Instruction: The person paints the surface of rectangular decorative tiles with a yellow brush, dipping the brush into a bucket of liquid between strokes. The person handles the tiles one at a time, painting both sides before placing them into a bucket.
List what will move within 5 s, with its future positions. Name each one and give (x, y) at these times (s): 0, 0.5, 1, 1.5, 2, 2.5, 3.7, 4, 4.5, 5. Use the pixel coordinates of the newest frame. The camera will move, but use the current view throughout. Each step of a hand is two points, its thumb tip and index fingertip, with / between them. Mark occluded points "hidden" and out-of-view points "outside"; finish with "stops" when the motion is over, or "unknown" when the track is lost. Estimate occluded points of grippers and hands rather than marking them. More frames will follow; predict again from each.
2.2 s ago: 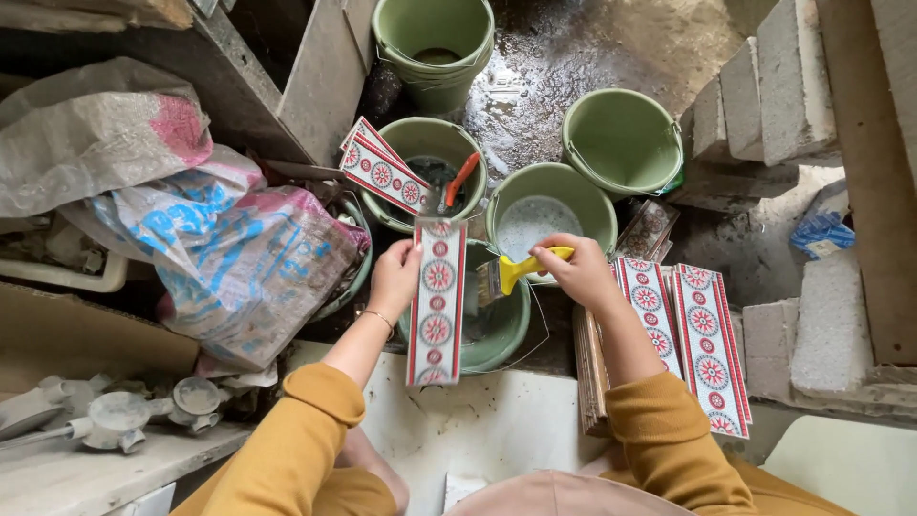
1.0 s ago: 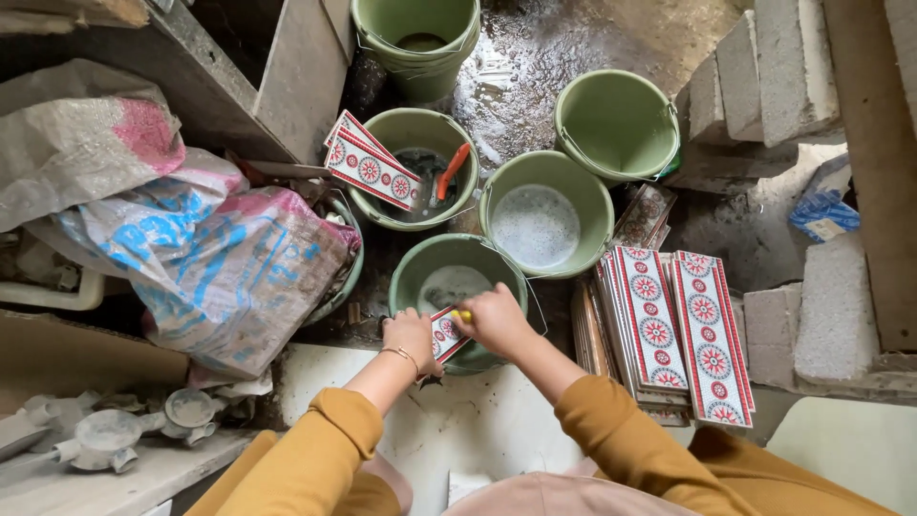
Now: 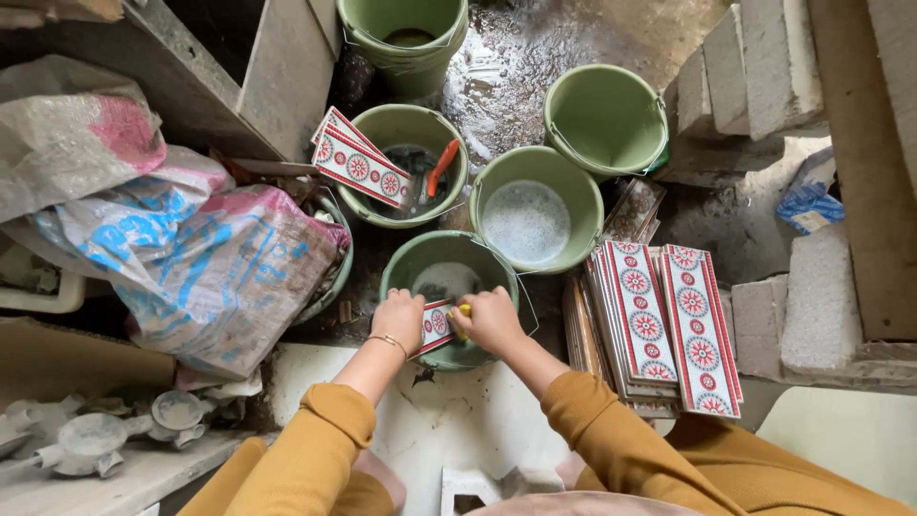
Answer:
red and white patterned tile: (433, 328) (428, 320) (426, 292) (424, 289) (417, 291) (431, 288) (429, 280) (433, 282) (434, 298) (421, 286)
yellow paintbrush: (463, 310) (460, 308) (457, 297) (450, 288) (452, 297) (463, 280) (461, 259) (482, 289) (471, 300) (459, 289)
left hand: (414, 328)/(415, 308) (416, 305)/(413, 305) (413, 257)/(420, 247) (400, 254)/(410, 240) (390, 256)/(401, 244) (426, 281)/(424, 264) (400, 277)/(408, 269) (394, 282)/(407, 270) (416, 275)/(417, 246) (400, 247)/(410, 237)
right hand: (451, 311)/(458, 310) (461, 315)/(462, 308) (466, 292)/(461, 289) (470, 272)/(457, 272) (469, 285)/(457, 285) (470, 269)/(470, 267) (495, 238)/(480, 243) (480, 294)/(482, 291) (473, 283)/(476, 285) (473, 277)/(471, 275)

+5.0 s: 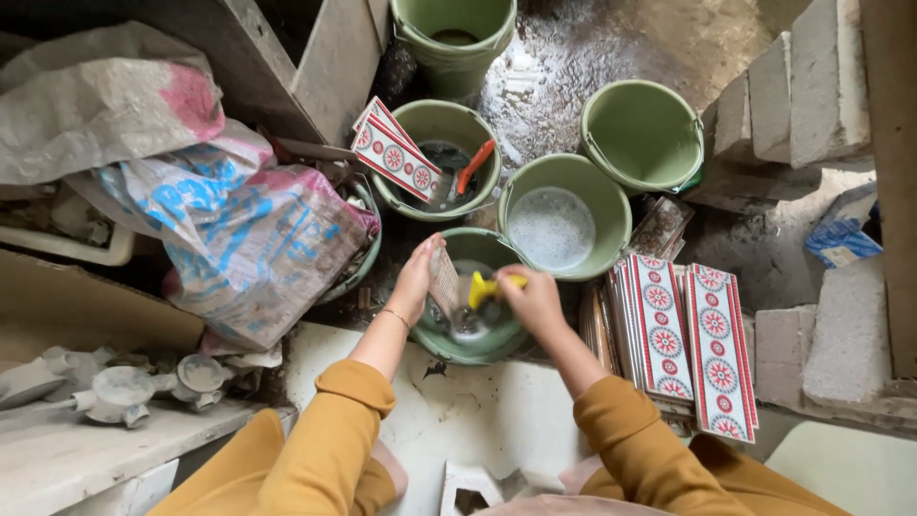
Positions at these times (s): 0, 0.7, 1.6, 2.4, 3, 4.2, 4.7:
yellow paintbrush: (483, 290) (486, 253) (481, 264) (493, 282) (486, 310) (478, 274) (497, 276)
left hand: (429, 243)/(438, 233) (426, 247)/(438, 238) (414, 245)/(426, 240) (426, 255)/(423, 248) (425, 260)/(421, 252) (420, 262)/(413, 253) (438, 283)/(448, 267)
right hand: (498, 279)/(496, 276) (524, 246)/(509, 243) (520, 257)/(510, 255) (518, 281)/(509, 277) (485, 326)/(488, 319) (487, 288)/(484, 276) (511, 263)/(513, 260)

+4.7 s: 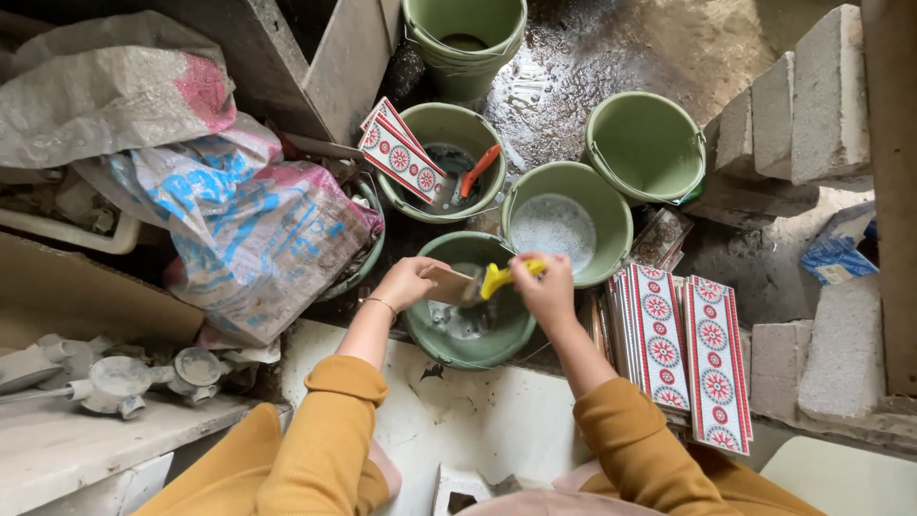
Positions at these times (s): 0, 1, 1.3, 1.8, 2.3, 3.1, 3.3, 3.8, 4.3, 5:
red and white patterned tile: (450, 285) (460, 288) (450, 282) (458, 282) (465, 283) (464, 276) (464, 282) (468, 282) (480, 297) (481, 281)
yellow paintbrush: (497, 278) (502, 298) (482, 295) (502, 300) (501, 310) (495, 274) (511, 307) (506, 279) (520, 286) (520, 261)
left hand: (437, 284)/(448, 268) (439, 282)/(447, 266) (428, 269)/(436, 250) (424, 268)/(433, 246) (443, 256)/(446, 245) (433, 246)/(441, 229) (446, 259)/(453, 245) (452, 250)/(431, 248) (514, 327)/(502, 268) (482, 286)/(472, 279)
right hand: (511, 265)/(513, 263) (499, 311)/(501, 305) (490, 292)/(490, 286) (499, 308)/(506, 307) (503, 311)/(508, 308) (517, 275)/(512, 274) (513, 300)/(514, 299) (528, 266)/(521, 264) (537, 271)/(531, 269) (543, 261)/(541, 258)

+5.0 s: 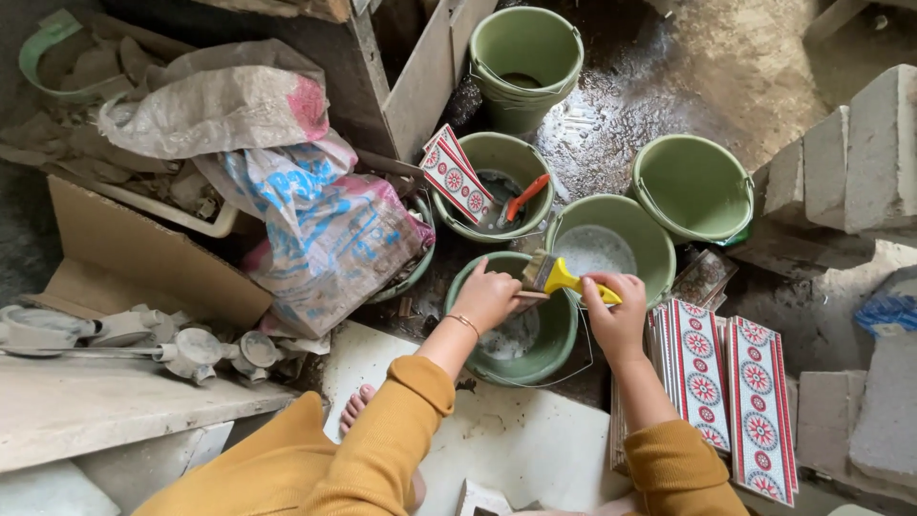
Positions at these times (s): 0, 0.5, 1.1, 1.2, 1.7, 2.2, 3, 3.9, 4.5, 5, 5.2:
red and white patterned tile: (521, 298) (499, 282) (511, 278) (507, 282) (495, 284) (493, 286) (503, 284) (493, 275) (499, 292) (483, 298) (481, 297)
yellow paintbrush: (565, 280) (558, 294) (575, 255) (560, 259) (536, 302) (542, 271) (537, 282) (587, 268) (543, 277) (537, 309) (525, 319)
left hand: (522, 303)/(513, 295) (491, 277)/(494, 266) (503, 282)/(502, 279) (501, 281)/(500, 279) (493, 284)/(486, 275) (477, 256)/(474, 265) (470, 241)/(480, 266) (468, 265)/(465, 254) (473, 278)/(473, 265) (460, 282)/(457, 275) (462, 284)/(455, 278)
right hand: (586, 282)/(585, 279) (583, 290)/(580, 288) (594, 261)/(592, 260) (585, 264)/(579, 264) (538, 300)/(541, 300) (569, 272)/(563, 265) (561, 286)/(556, 281) (615, 269)/(610, 269) (567, 276)/(563, 270) (536, 322)/(536, 316) (527, 321)/(527, 318)

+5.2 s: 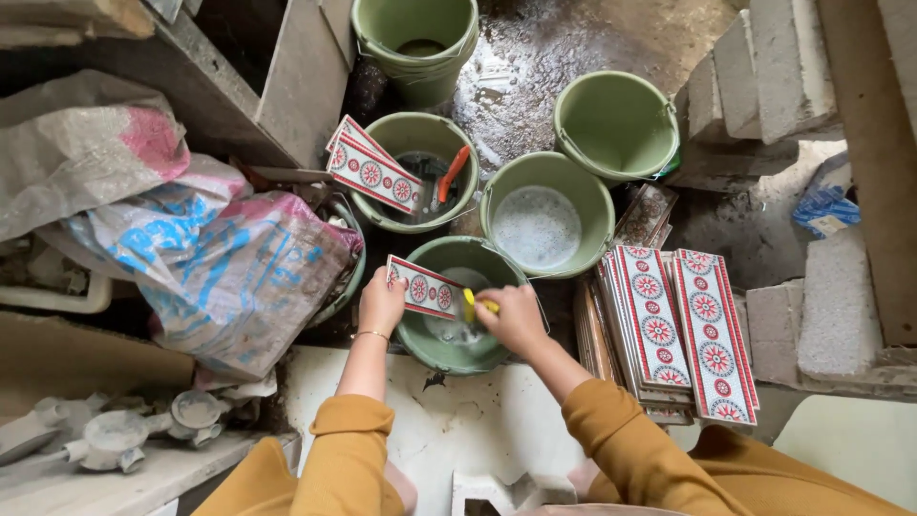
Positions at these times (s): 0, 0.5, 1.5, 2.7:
red and white patterned tile: (427, 290) (429, 288) (431, 286) (433, 271)
yellow paintbrush: (473, 304) (469, 308) (454, 300) (490, 289)
left hand: (404, 282)/(396, 276) (403, 274)/(405, 272) (410, 261)/(414, 267) (421, 256)/(428, 237)
right hand: (475, 306)/(476, 302) (469, 308)/(470, 304) (463, 292)/(463, 290) (495, 277)/(494, 278)

